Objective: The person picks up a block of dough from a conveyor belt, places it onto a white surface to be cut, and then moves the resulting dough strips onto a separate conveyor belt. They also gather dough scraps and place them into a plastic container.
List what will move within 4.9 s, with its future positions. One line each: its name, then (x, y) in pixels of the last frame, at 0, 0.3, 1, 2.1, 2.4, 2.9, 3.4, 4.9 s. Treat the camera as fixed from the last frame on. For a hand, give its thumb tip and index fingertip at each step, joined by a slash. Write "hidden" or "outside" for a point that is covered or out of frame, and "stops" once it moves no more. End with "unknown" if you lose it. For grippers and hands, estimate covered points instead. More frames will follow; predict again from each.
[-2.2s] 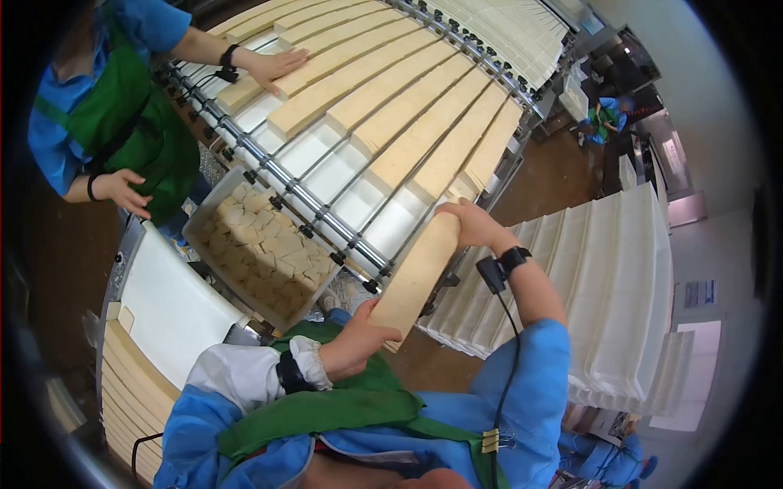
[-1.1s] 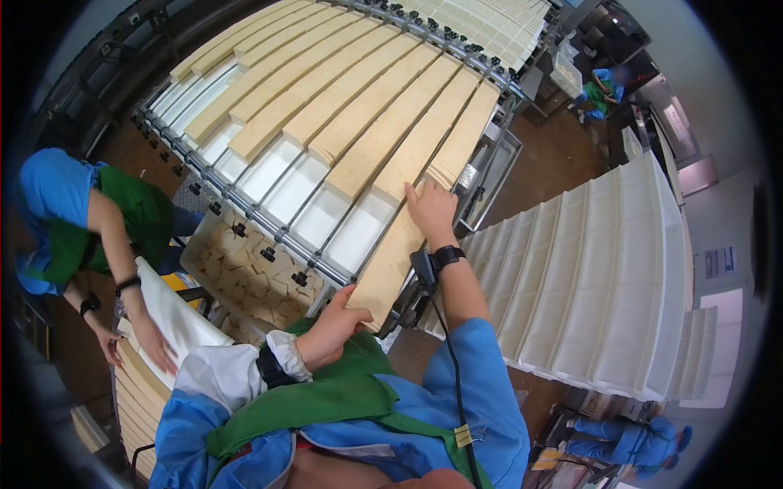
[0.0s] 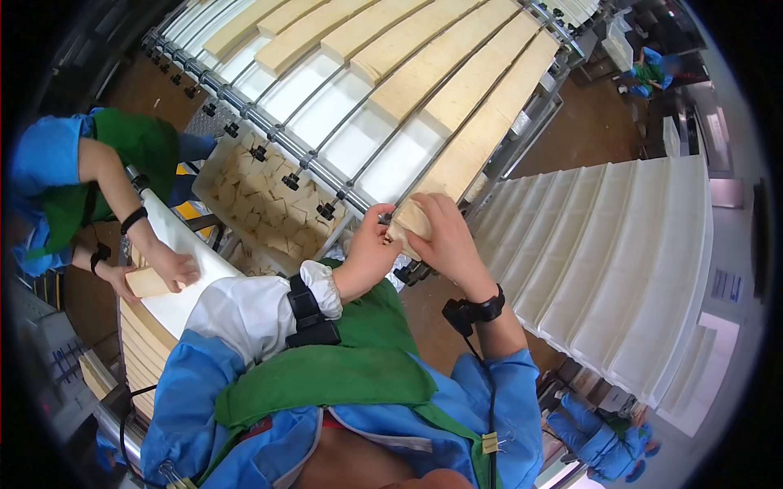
long stack of dough slices: (450, 174) (456, 166) (471, 148) stops
long stack of dough slices: hidden (146, 332) (146, 332) (134, 333) (139, 335) (154, 296) (180, 268) (377, 176)
square dough scrap: (399, 231) (351, 261) hidden hidden hidden hidden hidden hidden
small stack of dough slices: (414, 220) (423, 212) (370, 111) hidden hidden hidden hidden hidden
left hand: (404, 241)/(394, 207) (335, 261)/(350, 228) (221, 272)/(210, 254) (202, 342)/(188, 342) (192, 350)/(183, 341) (197, 331)/(173, 322) (189, 304)/(169, 286) (337, 232)/(324, 204)
right hand: (412, 231)/(420, 198) (416, 230)/(423, 203) (363, 123)/(373, 101) (137, 298)/(124, 285) (136, 302)/(125, 285) (148, 254)/(145, 224) (221, 243)/(199, 223) (343, 225)/(359, 171)

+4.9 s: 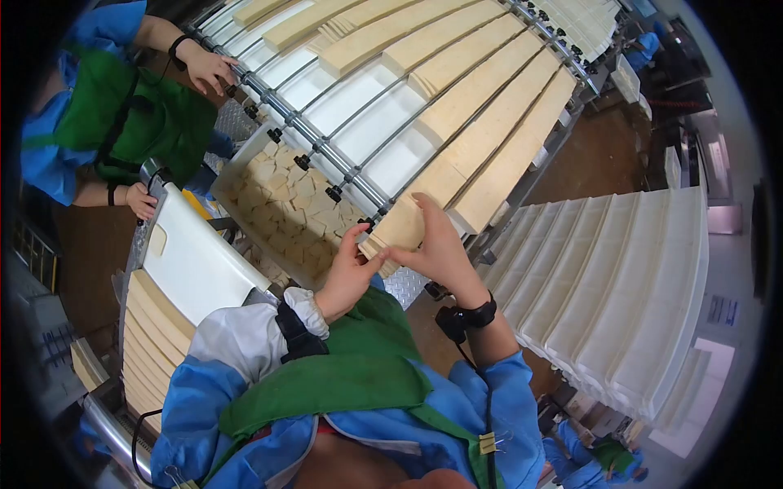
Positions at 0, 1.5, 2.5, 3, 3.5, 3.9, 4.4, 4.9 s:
long stack of dough slices: (422, 202) hidden hidden hidden (452, 113) stops
long stack of dough slices: (154, 325) (154, 325) (180, 316) (207, 301) (268, 174) (329, 109) (342, 95) (381, 66)
square dough scrap: hidden hidden hidden hidden hidden hidden (281, 132) (249, 165)
small stack of dough slices: hidden hidden hidden hidden hidden hidden (302, 115) (298, 73)
left hand: (384, 253)/(370, 225) (207, 360)/(195, 363) (200, 358)/(192, 347) (209, 345)/(187, 331) (232, 241)/(205, 213) (292, 137)/(257, 109) (286, 133)/(266, 119) (246, 172)/(217, 152)
right hand: (396, 247)/(415, 198) (170, 323)/(150, 312) (144, 297)/(136, 275) (215, 286)/(191, 262) (305, 135)/(288, 103) (362, 69)/(382, 47) (312, 118)/(324, 106) (293, 91)/(302, 46)

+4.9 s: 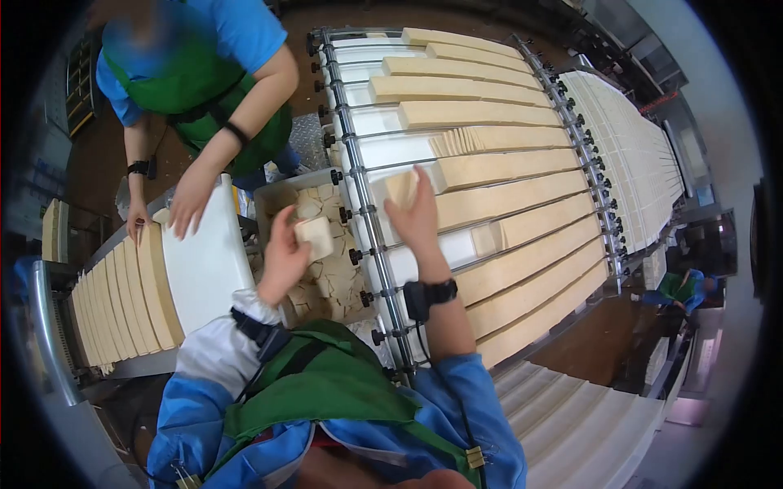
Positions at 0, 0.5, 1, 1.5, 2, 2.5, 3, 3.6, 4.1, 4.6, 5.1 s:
long stack of dough slices: (138, 295) (138, 295) (138, 295) (141, 294) (141, 294) (183, 293) (245, 294) (414, 263) (450, 257) (454, 252) (467, 247)
small stack of dough slices: (401, 188) (425, 178) hidden hidden hidden hidden hidden hidden hidden hidden hidden
left hand: (308, 243)/(293, 206) (226, 296)/(213, 269) (181, 338)/(161, 334) (173, 342)/(156, 333) (165, 345)/(158, 330) (176, 336)/(164, 308) (213, 315)/(205, 286) (366, 301)/(354, 259) (395, 274)/(385, 247) (370, 265)/(365, 235) (153, 299)/(129, 296)
right hand: (388, 201)/(419, 165) (414, 177)/(454, 158) (267, 214)/(269, 179) (140, 279)/(132, 257) (132, 256)/(133, 233) (204, 277)/(220, 238) (299, 297)/(289, 267) (466, 218)/(485, 225) (459, 235)/(485, 227) (400, 269)/(424, 242) (297, 279)/(301, 256)

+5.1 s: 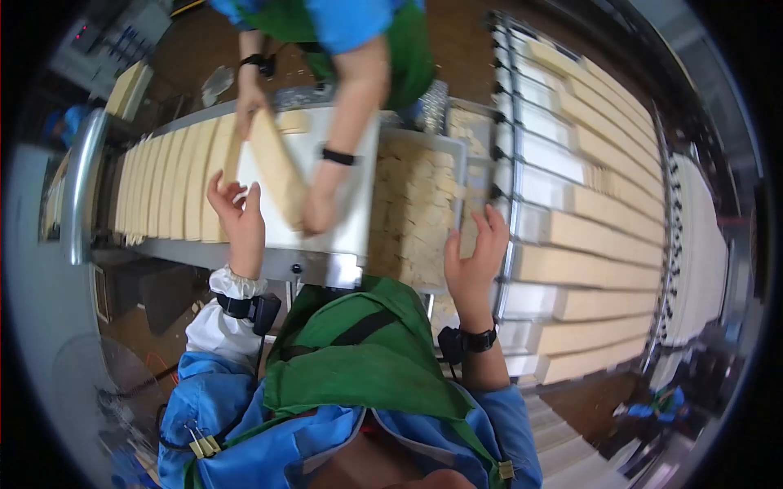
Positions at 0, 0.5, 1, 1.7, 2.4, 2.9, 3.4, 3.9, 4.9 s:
long stack of dough slices: (218, 175) (241, 179) (247, 189) (298, 217) (486, 174) (535, 177) (526, 175) (566, 197) (566, 197)
short stack of dough slices: hidden hidden hidden hidden hidden hidden (502, 165) (545, 298) (561, 307)
left hand: (257, 186)/(223, 171) (226, 238)/(207, 226) (221, 235)/(213, 222) (246, 237)/(243, 206) (434, 184)/(441, 140) (521, 178)/(505, 129) (472, 148)/(473, 150) (524, 285)/(533, 266) (501, 285)/(511, 259)
right hand: (456, 234)/(476, 214) (220, 167)/(219, 146) (215, 141)/(226, 117) (304, 222)/(321, 179) (541, 199)/(557, 162) (543, 174)/(558, 182) (525, 173)/(539, 176) (555, 303)/(570, 293) (515, 304)/(529, 292)

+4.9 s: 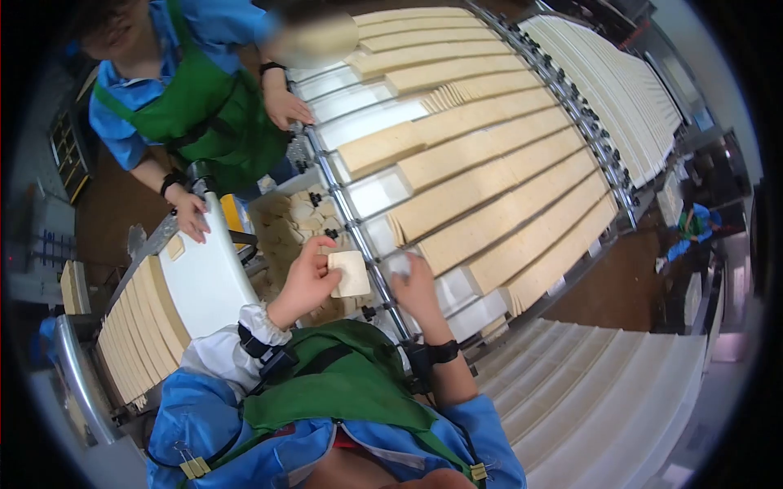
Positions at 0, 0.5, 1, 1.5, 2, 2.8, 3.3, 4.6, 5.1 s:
long stack of dough slices: (164, 308) (164, 308) (164, 308) (164, 308) (192, 299) (202, 294) (228, 292) (439, 350) (466, 333)
left hand: (340, 272)/(334, 245) (249, 288)/(238, 273) (209, 324)/(205, 317) (199, 355)/(194, 349) (194, 367)/(182, 344) (190, 351)/(180, 327) (207, 336)/(188, 313) (397, 417)/(402, 377) (423, 379)/(419, 341)
right hand: (397, 274)/(406, 253) (359, 244)/(371, 229) (383, 226)/(397, 213) (197, 300)/(188, 285) (150, 285)/(144, 265) (165, 259)/(171, 235) (236, 285)/(220, 257) (486, 292)/(501, 302) (502, 321)/(513, 318)

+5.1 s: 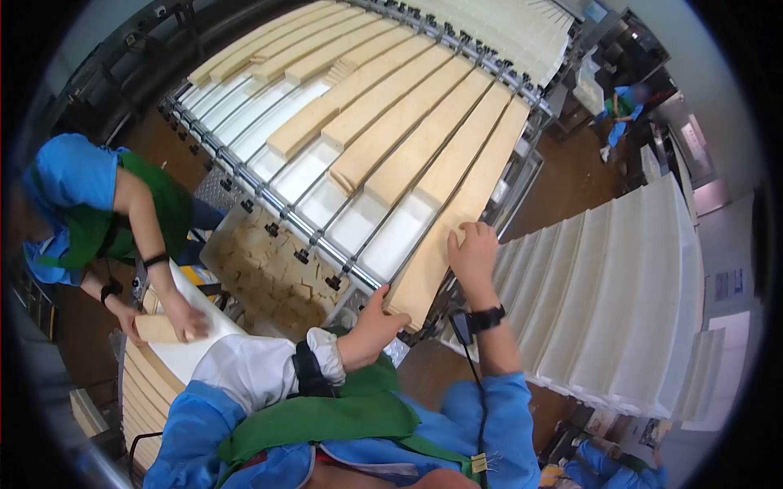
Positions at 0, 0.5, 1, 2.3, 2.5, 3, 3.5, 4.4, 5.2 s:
long stack of dough slices: (431, 265) (424, 270) (448, 233) (448, 233) (448, 233) hidden hidden hidden hidden
long stack of dough slices: (149, 367) (149, 367) (149, 367) (149, 367) (149, 367) (173, 358) (186, 351) (208, 325) (373, 277)
square dough scrap: hidden (383, 318) (352, 313) hidden hidden hidden hidden hidden hidden
small stack of dough slices: hidden (401, 304) (383, 235) (372, 205) (367, 206) hidden hidden hidden hidden
left hand: (406, 318)/(387, 288) (387, 325)/(375, 298) (341, 313)/(348, 283) (193, 334)/(184, 322) (187, 344)/(180, 333) (206, 394)/(197, 393) (206, 406)/(198, 396) (212, 376)/(186, 360) (350, 344)/(336, 304)
right hand: (453, 234)/(463, 228) (408, 311)/(418, 292) (389, 255)/(397, 205) (344, 218)/(354, 206) (335, 223)/(346, 209) (193, 318)/(183, 306) (146, 347)/(134, 327) (209, 313)/(175, 285) (420, 238)/(390, 212)

